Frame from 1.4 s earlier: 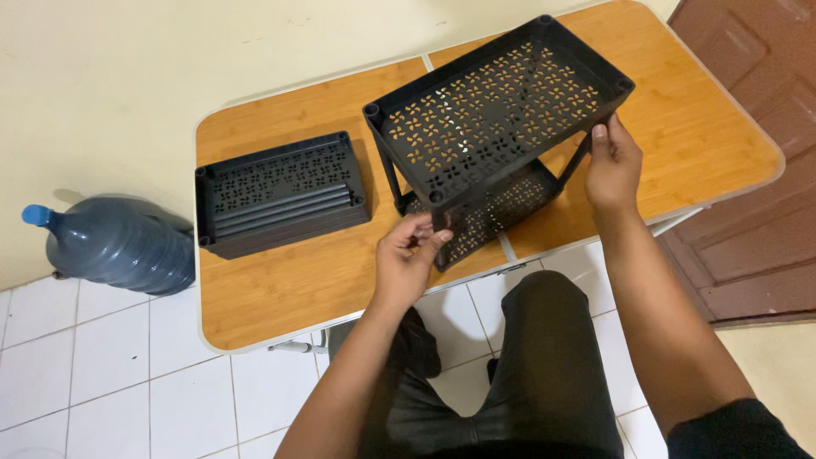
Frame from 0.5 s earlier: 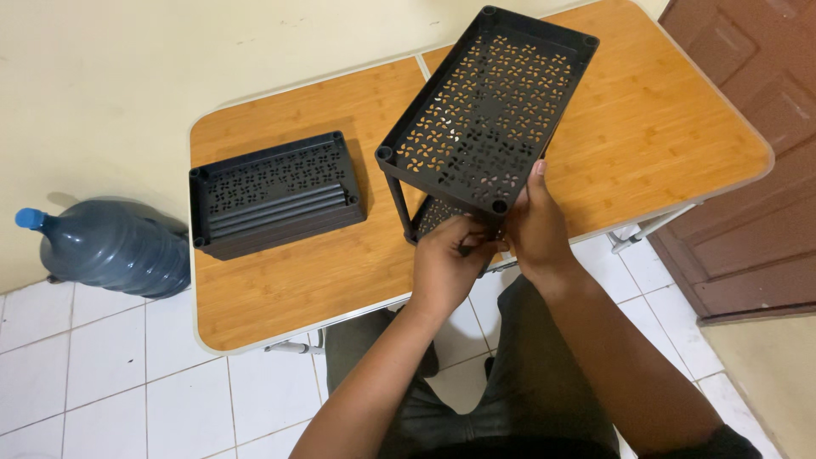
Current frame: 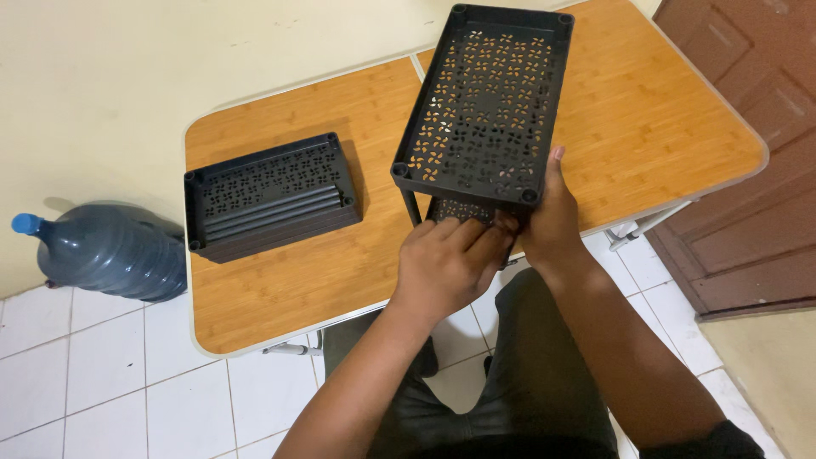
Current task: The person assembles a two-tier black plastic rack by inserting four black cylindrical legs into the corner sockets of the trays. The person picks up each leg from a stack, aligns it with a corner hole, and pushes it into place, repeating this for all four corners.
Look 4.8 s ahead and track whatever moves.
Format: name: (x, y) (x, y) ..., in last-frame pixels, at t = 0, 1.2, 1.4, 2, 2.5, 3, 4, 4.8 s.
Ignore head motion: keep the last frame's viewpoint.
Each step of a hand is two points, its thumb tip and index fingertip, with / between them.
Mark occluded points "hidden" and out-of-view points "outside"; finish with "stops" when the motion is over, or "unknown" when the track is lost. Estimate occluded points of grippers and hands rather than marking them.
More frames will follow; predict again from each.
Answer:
two-tier black plastic rack: (485, 128) (454, 126) (453, 122) (449, 119) (450, 120) (458, 130) (428, 122) (426, 112)
left hand: (504, 242)/(502, 236) (506, 204)/(527, 168) (505, 201)/(523, 172) (496, 200)/(518, 171) (499, 205)/(521, 175) (492, 216)/(515, 187) (435, 197)/(438, 174) (440, 195)/(429, 174)
right hand: (565, 146)/(509, 160) (548, 187)/(538, 130) (541, 179)/(523, 124) (535, 175)/(520, 125) (535, 177)/(521, 127) (552, 178)/(527, 126) (535, 111)/(539, 85) (438, 186)/(446, 180)

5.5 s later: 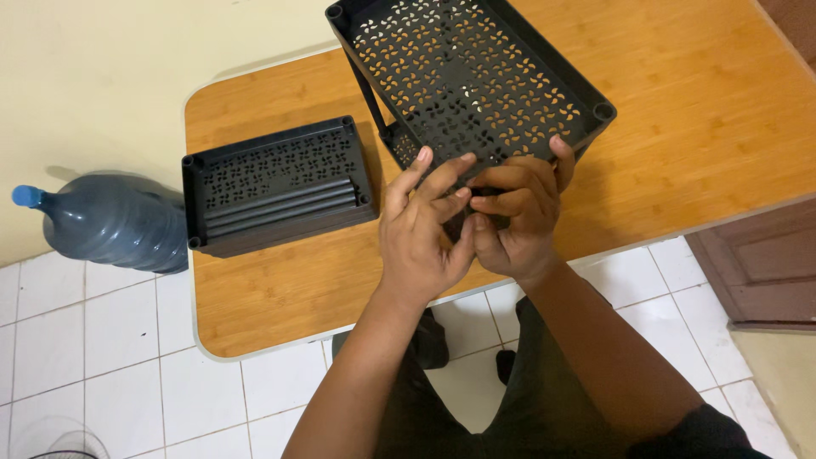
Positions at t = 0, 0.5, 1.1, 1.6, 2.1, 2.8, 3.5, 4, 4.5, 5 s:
two-tier black plastic rack: (462, 105) (462, 105) (469, 109) (469, 117) (492, 133) (479, 133) (483, 116) (481, 108) (485, 105) (486, 102)
left hand: (475, 212)/(462, 200) (480, 213)/(465, 201) (481, 220)/(475, 204) (493, 230)/(498, 200) (438, 196)/(370, 134) (397, 180)/(356, 142) (386, 184)/(380, 176) (385, 179)/(377, 162) (386, 173)/(381, 165) (390, 174)/(384, 167)
right hand: (470, 209)/(483, 203) (473, 211)/(484, 203) (468, 221)/(492, 202) (495, 206)/(517, 194) (575, 190)/(614, 174) (583, 178)/(611, 123) (593, 120)/(615, 91) (592, 107)/(614, 80) (595, 105)/(616, 79) (596, 109)/(637, 51)

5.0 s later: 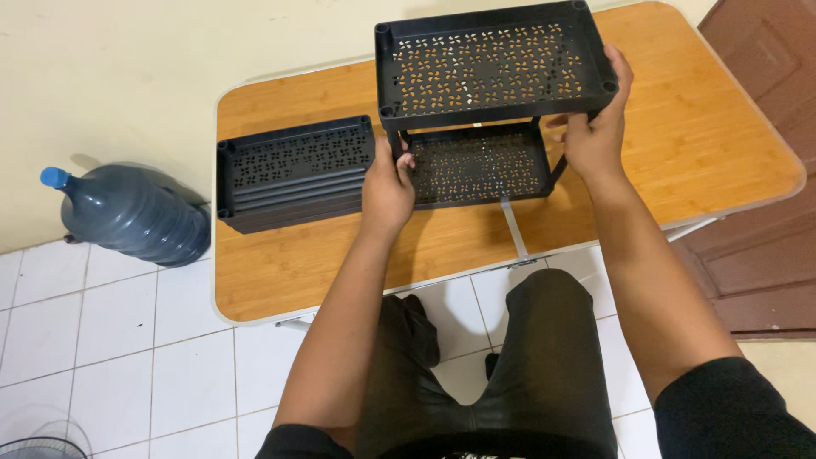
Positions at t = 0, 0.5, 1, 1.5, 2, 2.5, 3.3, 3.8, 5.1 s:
two-tier black plastic rack: (487, 99) (493, 102) (498, 109) (499, 120) stops
black cylindrical leg: (300, 181) (300, 181) (300, 181) (300, 181) (300, 181) (300, 181) (300, 181) (303, 190) (261, 140)
left hand: (403, 152)/(399, 146) (405, 152)/(402, 143) (408, 148)/(404, 141) (406, 171)/(372, 133) (385, 196)/(342, 153) (347, 217)/(293, 172) (254, 221)/(213, 191) (246, 203)/(248, 191) (242, 144)/(240, 125)
right hand: (580, 106)/(612, 56) (587, 108)/(623, 55) (586, 123)/(636, 65) (579, 143)/(653, 92) (563, 166)/(640, 119) (477, 202)/(532, 144) (336, 210)/(349, 162) (335, 199)/(321, 177) (303, 175)/(304, 158)

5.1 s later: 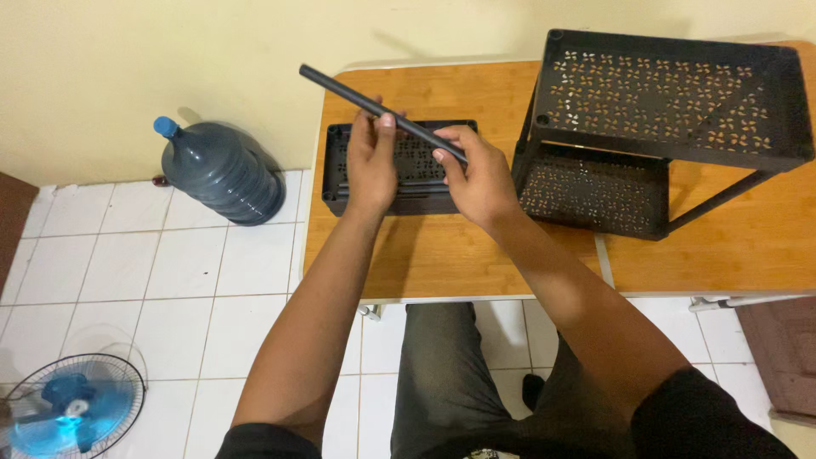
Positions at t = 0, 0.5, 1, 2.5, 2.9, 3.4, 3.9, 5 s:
black cylindrical leg: (384, 113) (468, 50) (497, 38) (575, 56) (560, 62) (570, 68) (560, 63) (563, 62)
left hand: (385, 114)/(380, 95) (500, 79)/(498, 58) (529, 65)/(527, 43) (583, 85)/(599, 62) (571, 83)/(587, 61) (589, 79)/(608, 36) (575, 84)/(589, 58) (573, 81)/(593, 63)
right hand: (437, 153)/(440, 136) (509, 158)/(517, 101) (572, 157)/(576, 121) (555, 142)/(549, 134) (551, 138)/(548, 129) (550, 140)/(549, 126) (553, 125)/(549, 128) (557, 127)/(544, 116)

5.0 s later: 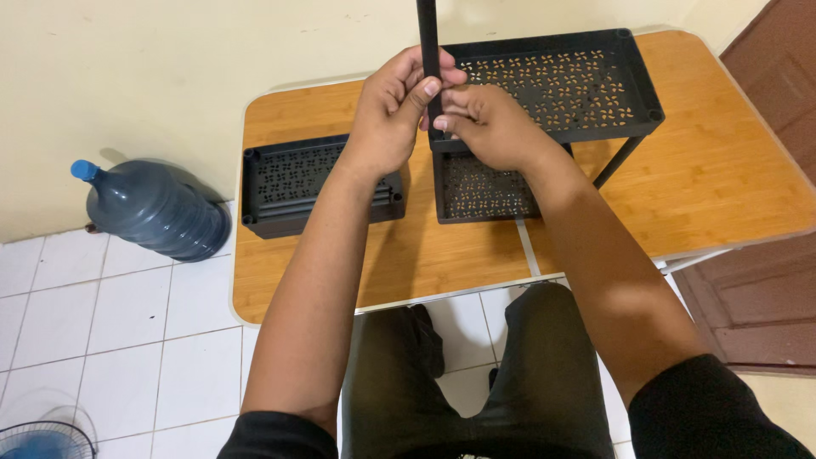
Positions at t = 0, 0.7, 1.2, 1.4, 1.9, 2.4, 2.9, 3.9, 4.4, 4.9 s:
left hand: (436, 80)/(450, 62) (441, 88)/(453, 53) (459, 66)/(444, 68) (473, 73)/(438, 77) (464, 81)/(424, 84) (456, 85)/(424, 83) (460, 78)/(423, 82) (467, 59)/(436, 70) (468, 67)/(430, 81) (464, 70)/(430, 79)
right hand: (439, 122)/(428, 114) (438, 123)/(428, 111) (436, 128)/(423, 112) (437, 128)/(421, 112) (430, 132)/(420, 116) (430, 136)/(417, 121) (437, 130)/(430, 126) (446, 133)/(434, 122) (441, 137)/(432, 126) (440, 141)/(433, 126)

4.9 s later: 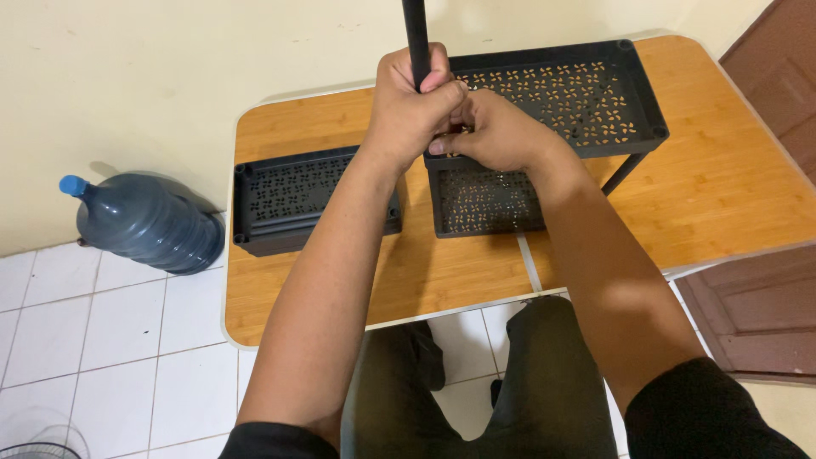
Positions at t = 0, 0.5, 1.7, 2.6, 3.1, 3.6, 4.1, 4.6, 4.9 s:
left hand: (460, 82)/(425, 93) (458, 88)/(421, 93) (439, 62)/(438, 72) (466, 86)/(436, 93) (460, 89)/(425, 100) (459, 88)/(424, 99) (441, 108)/(422, 83) (439, 112)/(434, 81) (439, 111)/(437, 81)
right hand: (436, 152)/(429, 137) (436, 151)/(428, 130) (436, 150)/(430, 134) (430, 153)/(424, 131) (429, 156)/(425, 129) (434, 154)/(426, 135) (434, 150)/(416, 126) (440, 153)/(428, 135) (438, 154)/(434, 136)

